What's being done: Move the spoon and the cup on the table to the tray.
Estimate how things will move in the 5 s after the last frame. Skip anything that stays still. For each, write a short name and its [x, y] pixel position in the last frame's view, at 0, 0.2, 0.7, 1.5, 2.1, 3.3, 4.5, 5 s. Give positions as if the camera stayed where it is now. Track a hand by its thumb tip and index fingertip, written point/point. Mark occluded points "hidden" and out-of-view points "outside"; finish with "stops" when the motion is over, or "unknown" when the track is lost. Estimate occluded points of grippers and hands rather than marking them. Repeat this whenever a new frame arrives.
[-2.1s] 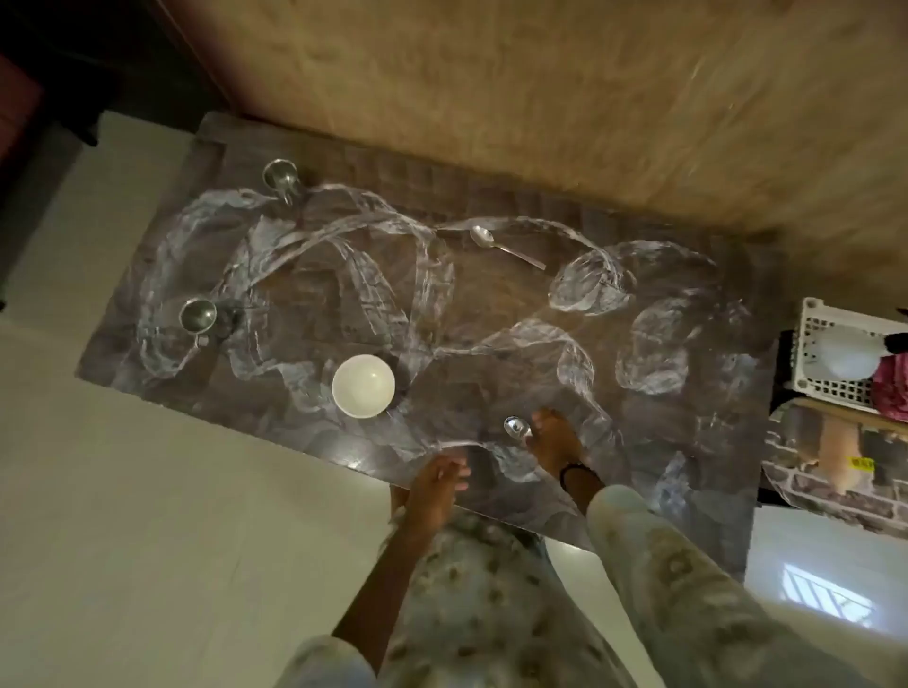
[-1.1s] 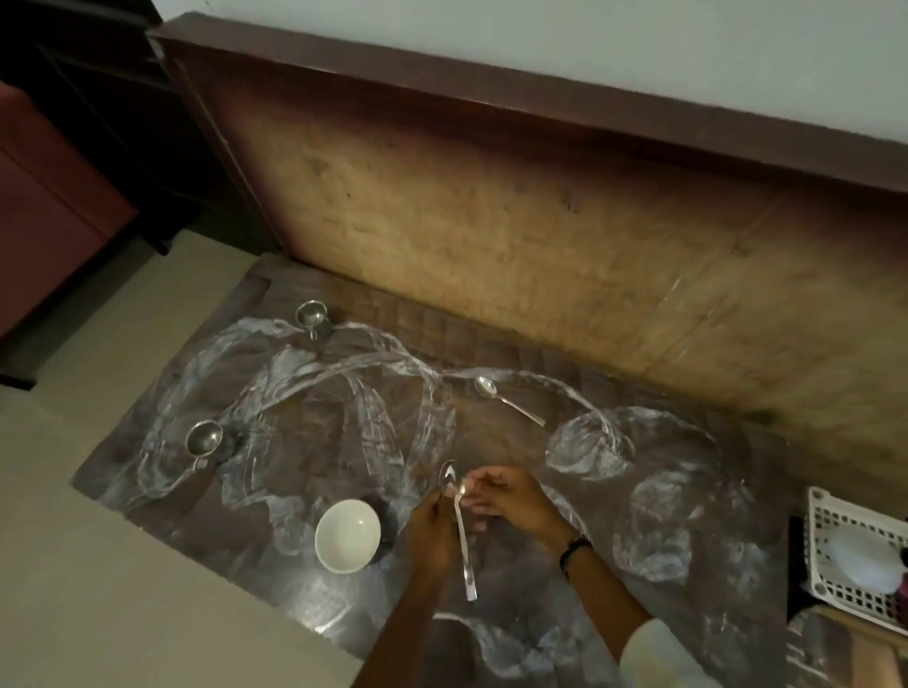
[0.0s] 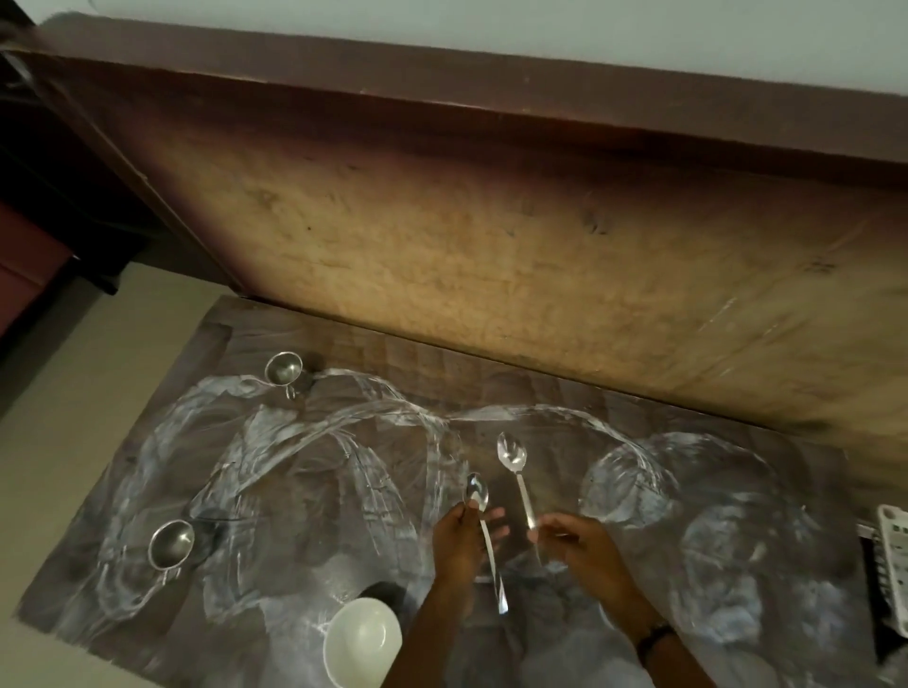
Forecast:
steel spoon: [488, 539] [515, 551] [549, 565] [812, 687] outside outside stops
steel spoon: [522, 489] [525, 532] [550, 569] outside outside outside stops
left hand: [479, 502]/[490, 506] [503, 504]/[521, 507] [536, 532]/[562, 542] [824, 682]/outside outside outside [175, 588]/[179, 589] [161, 580]/[171, 579]
right hand: [531, 539]/[532, 538] [541, 597]/[539, 596] [566, 639]/[574, 630] outside outside outside [270, 450]/[284, 461] [280, 411]/[298, 405]

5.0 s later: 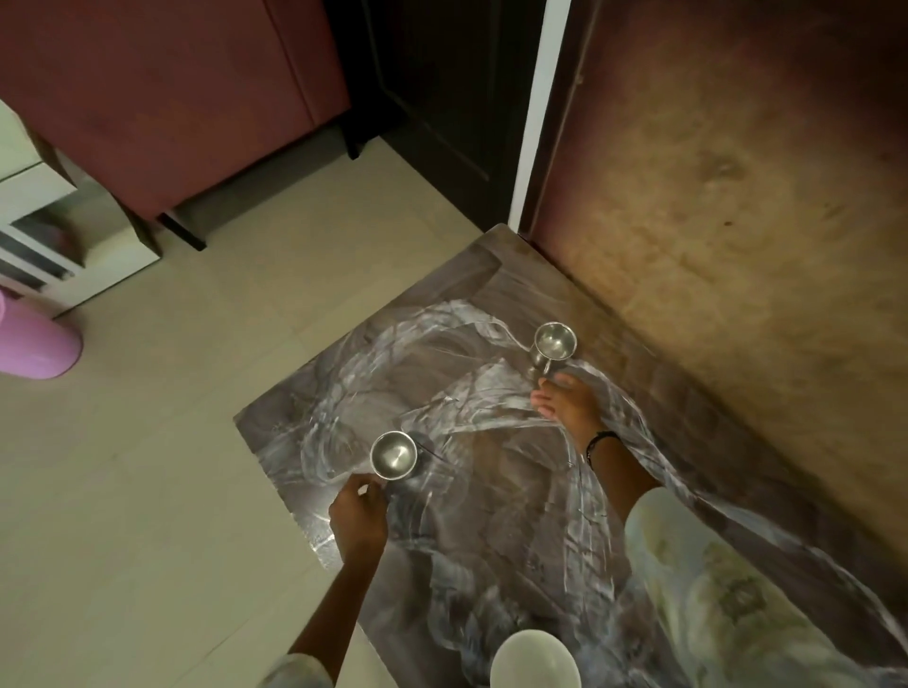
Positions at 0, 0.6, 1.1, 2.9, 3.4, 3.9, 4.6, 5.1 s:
steel cup: [394, 455] [409, 451] [526, 487] outside outside outside outside outside
steel cup: [555, 343] [556, 359] [624, 461] outside outside outside stops
left hand: [376, 484]/[382, 488] [414, 485]/[423, 492] [536, 538]/[545, 544] outside outside outside outside outside
right hand: [541, 387]/[550, 387] [554, 390]/[545, 391] [631, 510]/[623, 516] outside outside outside outside outside

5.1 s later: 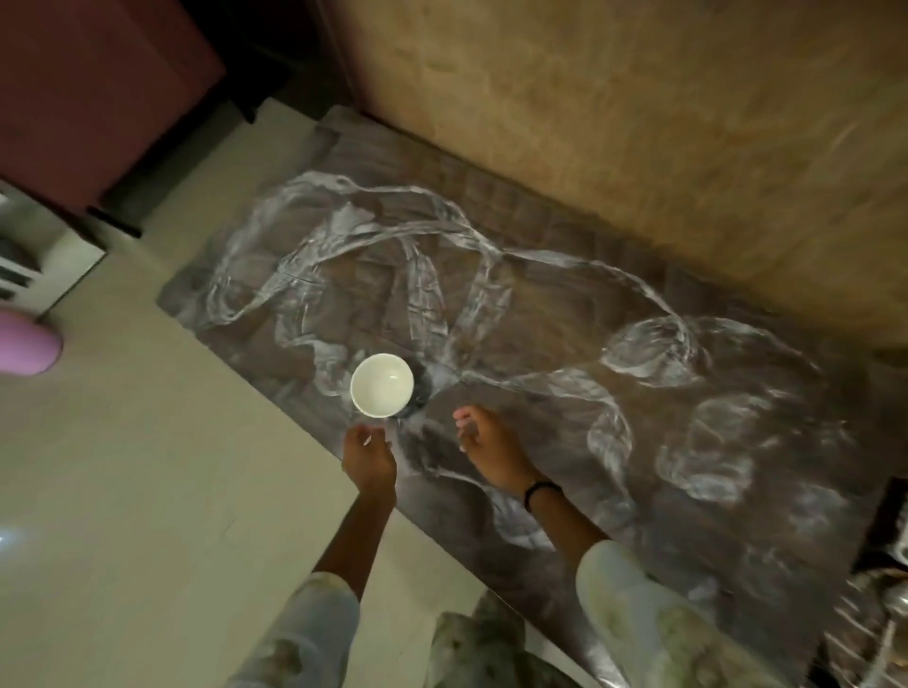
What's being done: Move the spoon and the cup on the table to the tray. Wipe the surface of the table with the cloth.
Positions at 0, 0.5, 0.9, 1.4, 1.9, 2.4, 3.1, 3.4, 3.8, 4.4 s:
white bowl: [382, 386] [385, 388] [523, 430] [887, 649] outside outside stops
left hand: [379, 430]/[376, 428] [389, 416]/[386, 418] [504, 451]/[498, 447] [850, 667]/[851, 671] outside outside outside outside outside outside
right hand: [461, 434]/[455, 420] [445, 418]/[439, 403] [546, 437]/[546, 424] outside/[901, 674] outside outside outside outside outside outside

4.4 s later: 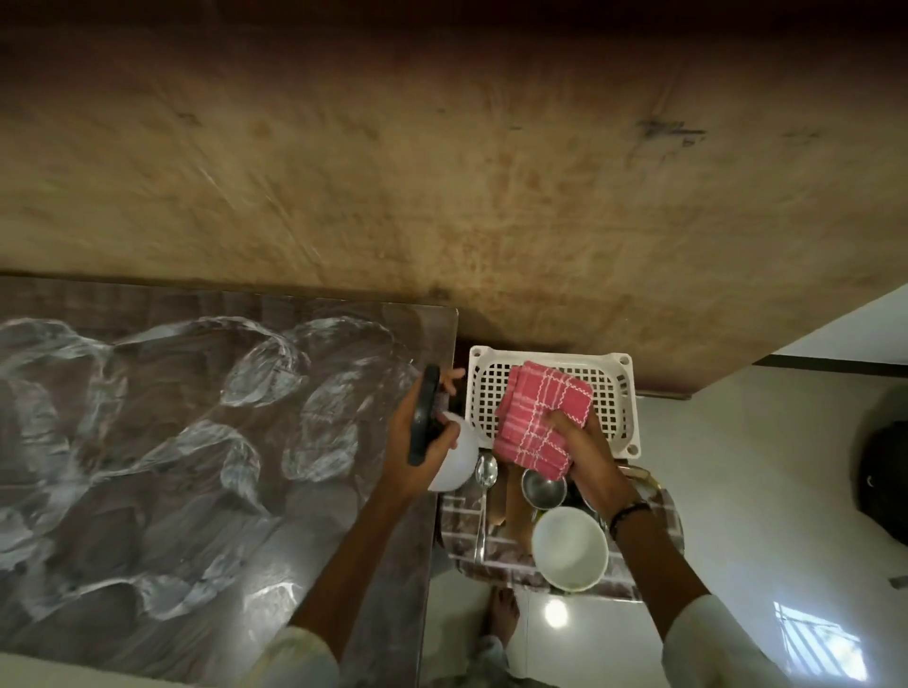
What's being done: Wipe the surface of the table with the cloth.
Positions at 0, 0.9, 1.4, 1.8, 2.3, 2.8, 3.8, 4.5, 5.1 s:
white spray bottle with black nozzle: [443, 444] outside outside outside outside outside outside outside outside
red checked cloth: [542, 418] outside outside outside [384, 646] [383, 648] [366, 663] [386, 654] [389, 648]
left hand: [454, 422]/[450, 393] outside outside outside outside outside outside outside [336, 656]/[328, 670]
right hand: [544, 413]/[550, 392] outside/[467, 668] outside outside/[437, 672] outside/[366, 630] outside/[368, 632] outside/[353, 644] outside/[369, 645] outside/[367, 637]

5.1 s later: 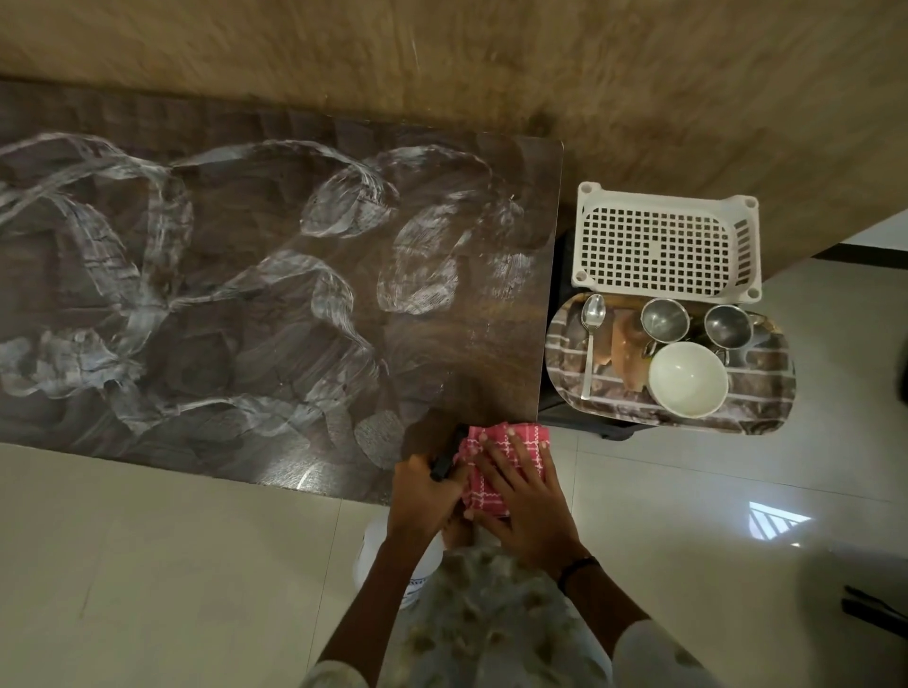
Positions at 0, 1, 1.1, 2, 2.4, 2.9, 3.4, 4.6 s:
white spray bottle with black nozzle: [404, 546] [386, 507] [384, 505] [400, 469] [436, 425] [422, 419] [410, 415] [422, 377]
red checked cloth: [504, 464] [511, 368] [494, 353] [474, 384] [518, 358] [518, 349] [474, 303] [479, 282]
left hand: [467, 459]/[458, 471] [440, 422]/[434, 435] [438, 420]/[434, 433] [452, 389]/[446, 402] [502, 345]/[493, 356] [480, 343]/[474, 350] [456, 334]/[447, 351] [466, 297]/[457, 315]
right hand: [468, 509]/[479, 455] [476, 402]/[491, 358] [453, 385]/[473, 341] [444, 427]/[446, 383] [482, 389]/[494, 360] [486, 385]/[496, 339] [446, 339]/[448, 298] [454, 312]/[451, 282]

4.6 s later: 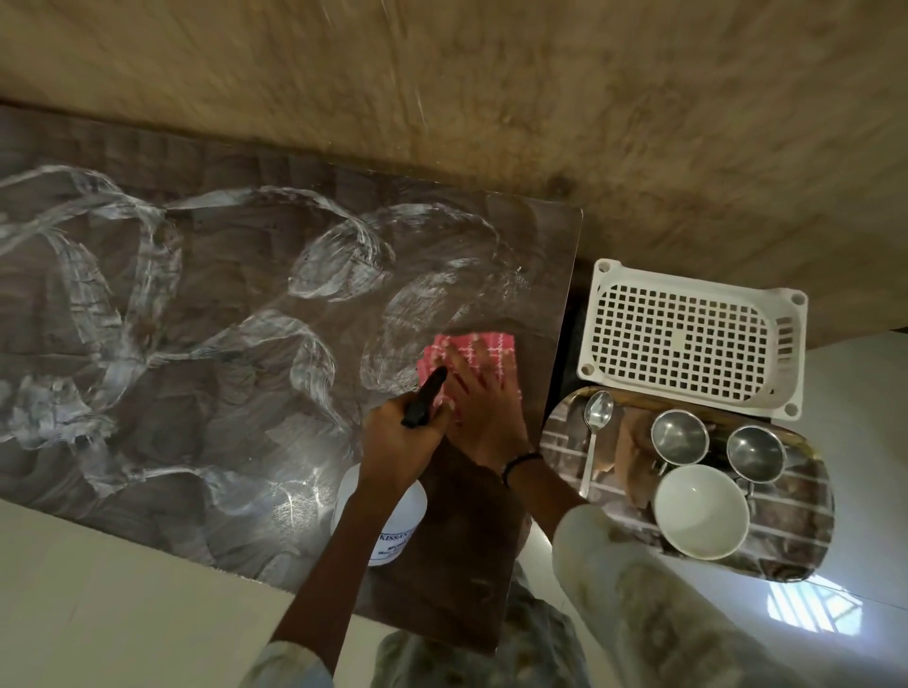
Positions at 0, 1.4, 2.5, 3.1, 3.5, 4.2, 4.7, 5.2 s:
white spray bottle with black nozzle: [384, 499] [379, 405] [411, 345] [406, 334] [378, 327] [341, 333] [323, 327] [287, 308]
red checked cloth: [470, 370] [470, 306] [515, 274] [531, 259] [509, 208] [472, 231] [492, 227] [415, 198]
left hand: [446, 402]/[433, 425] [446, 333]/[435, 345] [490, 276]/[482, 283] [484, 261]/[472, 274] [451, 254]/[441, 259] [404, 255]/[399, 258] [383, 249]/[378, 261] [357, 235]/[349, 235]
right hand: [436, 406]/[440, 364] [436, 346]/[444, 307] [472, 305]/[489, 269] [487, 283]/[511, 242] [459, 230]/[489, 194] [433, 258]/[451, 217] [450, 252]/[475, 213] [371, 223]/[396, 187]

